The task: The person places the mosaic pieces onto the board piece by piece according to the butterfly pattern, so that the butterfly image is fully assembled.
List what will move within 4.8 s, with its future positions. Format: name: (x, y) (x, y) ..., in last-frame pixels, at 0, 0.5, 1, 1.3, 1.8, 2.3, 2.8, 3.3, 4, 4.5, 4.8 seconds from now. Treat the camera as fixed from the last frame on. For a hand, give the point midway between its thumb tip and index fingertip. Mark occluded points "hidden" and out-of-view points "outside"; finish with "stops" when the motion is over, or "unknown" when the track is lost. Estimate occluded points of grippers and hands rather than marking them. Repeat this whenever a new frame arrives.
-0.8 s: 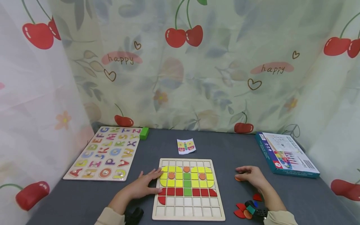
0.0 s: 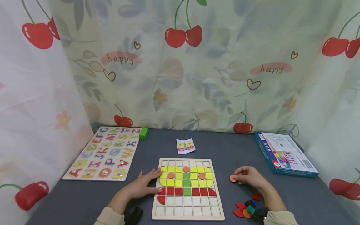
orange round mosaic piece: (233, 178) (226, 185) (221, 183) (211, 183) (188, 188) (171, 196) (170, 200) stops
right hand: (231, 174) (224, 180) (219, 178) (209, 178) (187, 183) (171, 190) (169, 195) (174, 198) (210, 196) (231, 205) (236, 208)

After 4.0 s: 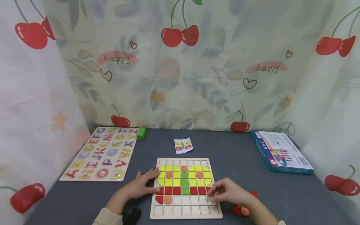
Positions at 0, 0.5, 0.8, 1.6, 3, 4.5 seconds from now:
red quarter-circle mosaic piece: (236, 211) (233, 210) (236, 210) (235, 210) (183, 193) (177, 200)
right hand: (208, 194) (229, 203) (233, 206) (232, 207) (183, 189) (200, 188)

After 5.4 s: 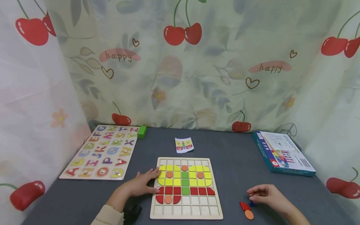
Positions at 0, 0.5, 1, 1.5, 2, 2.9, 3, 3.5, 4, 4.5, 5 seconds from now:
blue semicircle mosaic piece: (253, 204) (252, 203) (253, 204) (252, 205) (247, 199) (205, 187) (200, 189) (185, 198) stops
right hand: (246, 191) (250, 196) (249, 200) (249, 203) (243, 195) (205, 185) (201, 186) (186, 193) (187, 195) (186, 195) (198, 192)

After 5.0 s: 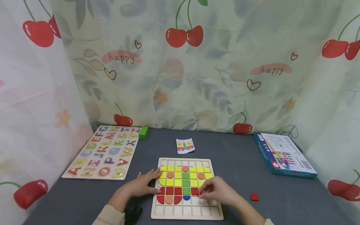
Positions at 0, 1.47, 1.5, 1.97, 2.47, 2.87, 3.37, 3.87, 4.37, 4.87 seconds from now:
red quarter-circle mosaic piece: (254, 197) (254, 197) (254, 197) (254, 197) (251, 194) (240, 186) (219, 186) (198, 194) (196, 199) (196, 200)
right hand: (199, 192) (253, 192) (252, 192) (251, 194) (248, 190) (237, 183) (217, 181) (197, 188) (194, 194) (197, 194)

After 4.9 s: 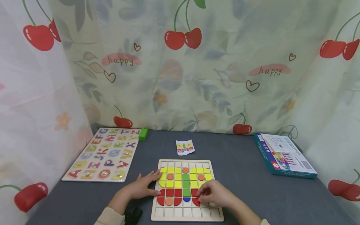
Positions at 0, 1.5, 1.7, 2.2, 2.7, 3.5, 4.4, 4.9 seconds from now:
orange round mosaic piece: hidden (250, 216) (250, 218) (242, 217) (232, 211) (205, 200) stops
right hand: (197, 195) (246, 210) (247, 213) (238, 212) (229, 206) (204, 194) (211, 193) (233, 193)

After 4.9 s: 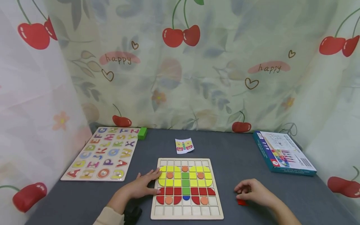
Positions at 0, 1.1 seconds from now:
red quarter-circle mosaic piece: (242, 202) (225, 194)
right hand: (232, 191) (222, 188)

